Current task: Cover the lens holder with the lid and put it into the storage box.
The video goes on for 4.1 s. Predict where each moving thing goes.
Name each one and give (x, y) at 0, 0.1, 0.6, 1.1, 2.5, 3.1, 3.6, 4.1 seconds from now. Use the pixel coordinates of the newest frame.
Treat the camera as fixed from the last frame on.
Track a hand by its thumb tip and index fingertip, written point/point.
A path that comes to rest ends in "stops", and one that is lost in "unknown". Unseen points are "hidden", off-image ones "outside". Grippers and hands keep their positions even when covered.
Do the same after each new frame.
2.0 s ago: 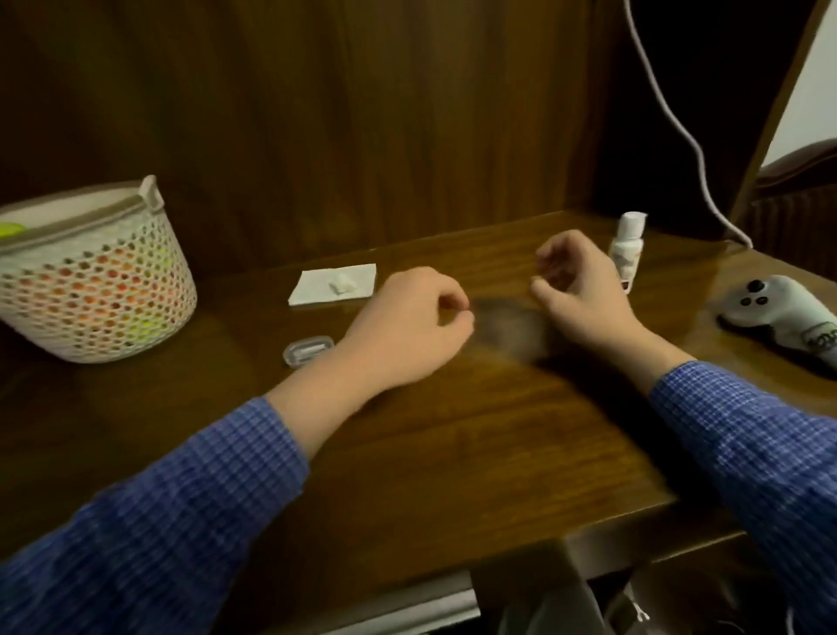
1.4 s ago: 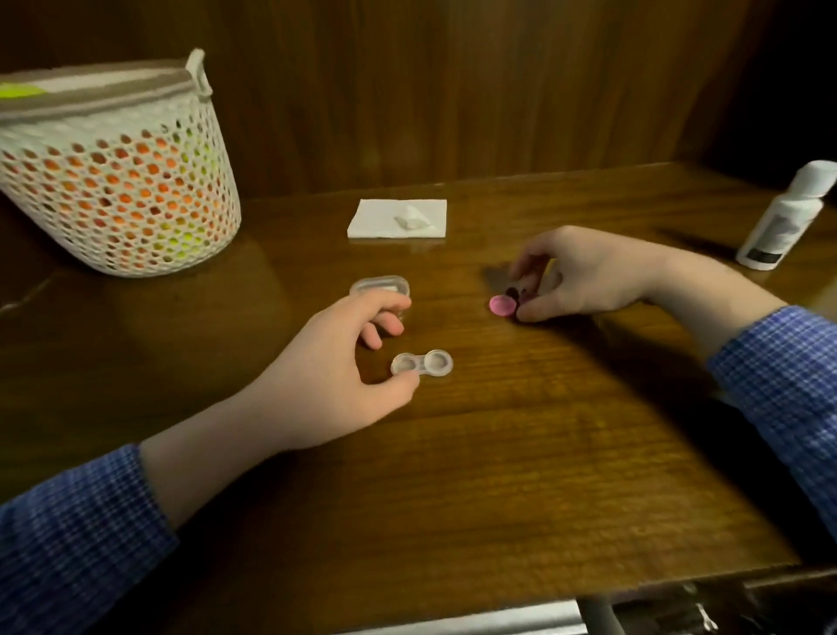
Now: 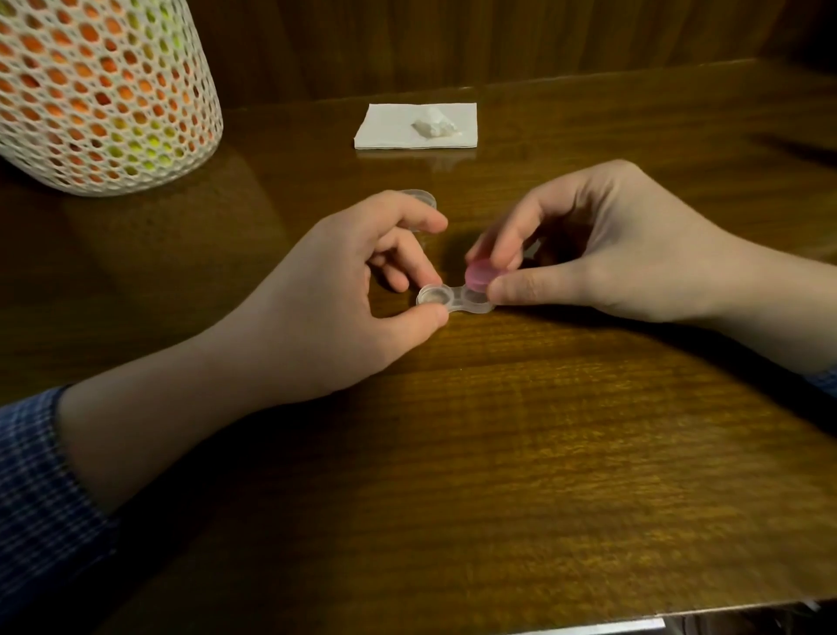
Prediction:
pink lens holder lid: (484, 275) (482, 275) (476, 293) stops
right hand: (496, 295)/(491, 273) (497, 298)/(490, 274) (486, 313)/(476, 288) (483, 311)/(470, 292) (473, 313)/(461, 296) (457, 320)/(456, 303) (461, 308)/(450, 297) (465, 301)/(439, 279)

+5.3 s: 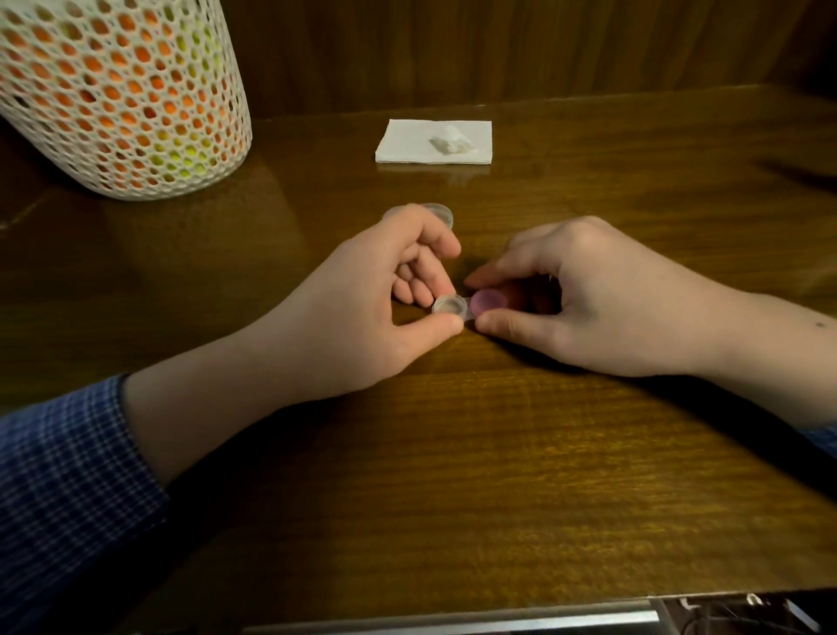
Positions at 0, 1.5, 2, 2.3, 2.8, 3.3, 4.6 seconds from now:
clear contact lens holder: (468, 309) (486, 310) (477, 310) stops
pink lens holder lid: (489, 302) (466, 303) (456, 309) stops
pink lens holder lid: hidden hidden hidden (570, 239) (564, 239) (496, 226) (510, 250)
left hand: (464, 323)/(463, 254) (469, 323)/(476, 246) (473, 325)/(476, 257) (469, 326)/(473, 263) (468, 321)/(471, 260) (482, 248)/(482, 233) (455, 291)/(464, 266)
right hand: (471, 319)/(448, 287) (474, 326)/(470, 217) (469, 336)/(452, 221) (613, 167)/(609, 114) (552, 257)/(535, 209) (483, 240)/(483, 148) (505, 273)/(493, 209)

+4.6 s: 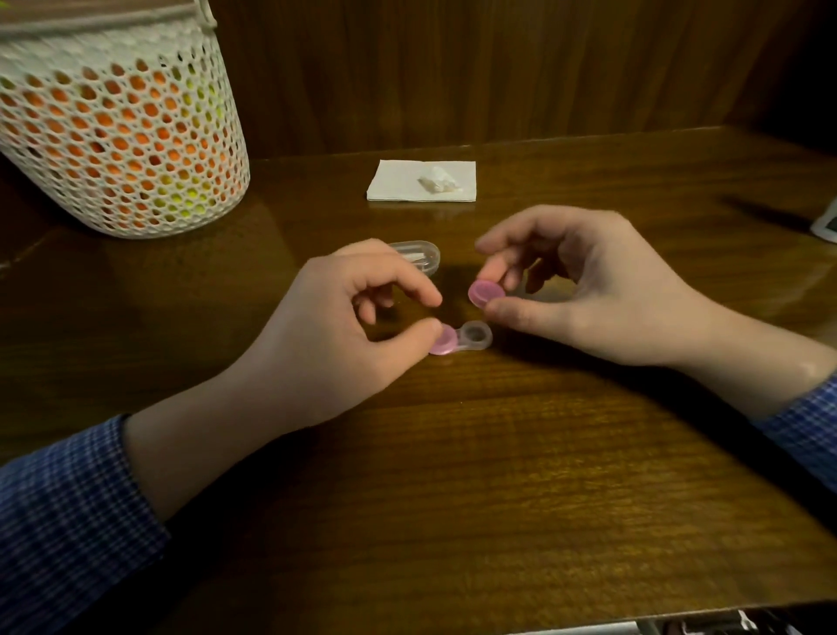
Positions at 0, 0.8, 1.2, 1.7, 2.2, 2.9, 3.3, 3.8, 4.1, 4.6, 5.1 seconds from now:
pink lens holder lid: (487, 293) (474, 330) stops
left hand: (441, 326)/(449, 302) (446, 352)/(453, 336) (447, 351)/(454, 336) (447, 350)/(455, 340) (447, 349)/(454, 339) (447, 351)/(456, 335) stops
right hand: (487, 308)/(475, 249) (472, 345)/(456, 317) (462, 351)/(444, 322) (462, 354)/(461, 336) (461, 358)/(462, 342) (465, 354)/(446, 325) (459, 361)/(465, 342) (455, 361)/(468, 342) (468, 354)/(454, 337) (450, 355)/(460, 342) (455, 350)/(450, 338)

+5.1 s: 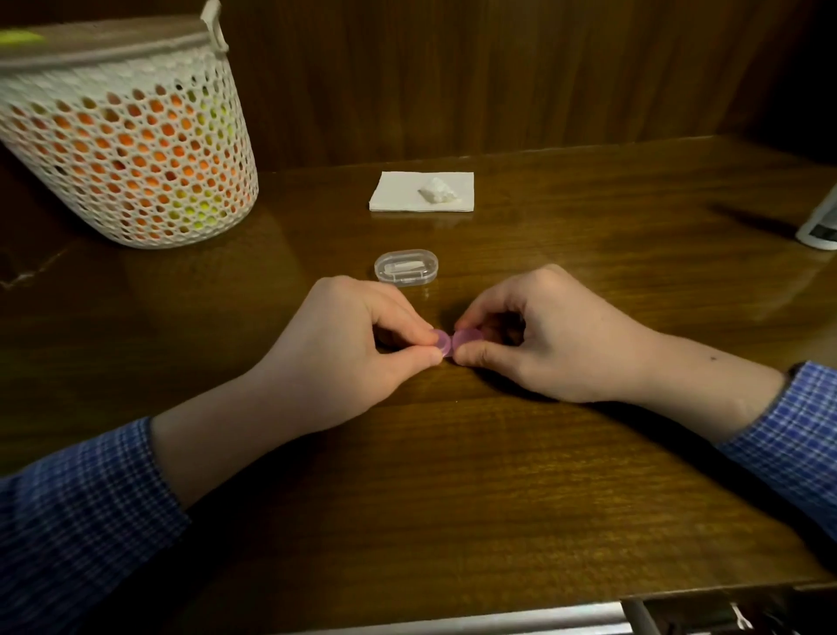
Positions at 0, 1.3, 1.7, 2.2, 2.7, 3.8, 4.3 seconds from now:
clear contact lens holder: (451, 347) (448, 343) (448, 343) (448, 343) (448, 343) (432, 310) (431, 309)
pink lens holder lid: (439, 343) (432, 341) (432, 341) (432, 341) (432, 341) (417, 310) (417, 309)
pink lens holder lid: (468, 340) (465, 339) (465, 339) (465, 339) (465, 339) (443, 307) (443, 306)
clear hinged storage box: (407, 267) (408, 272) (409, 273) (424, 286) (423, 294) stops
left hand: (445, 351)/(453, 337) (409, 282)/(398, 249) (412, 287)/(390, 246) (414, 319)/(405, 244) (418, 330)/(411, 251) (421, 328)/(416, 253) (419, 325)/(422, 275)
right hand: (450, 353)/(447, 342) (414, 278)/(406, 263) (411, 277)/(405, 270) (435, 232)/(430, 235) (468, 361)/(464, 316) (445, 309)/(433, 300) (450, 301)/(440, 295)

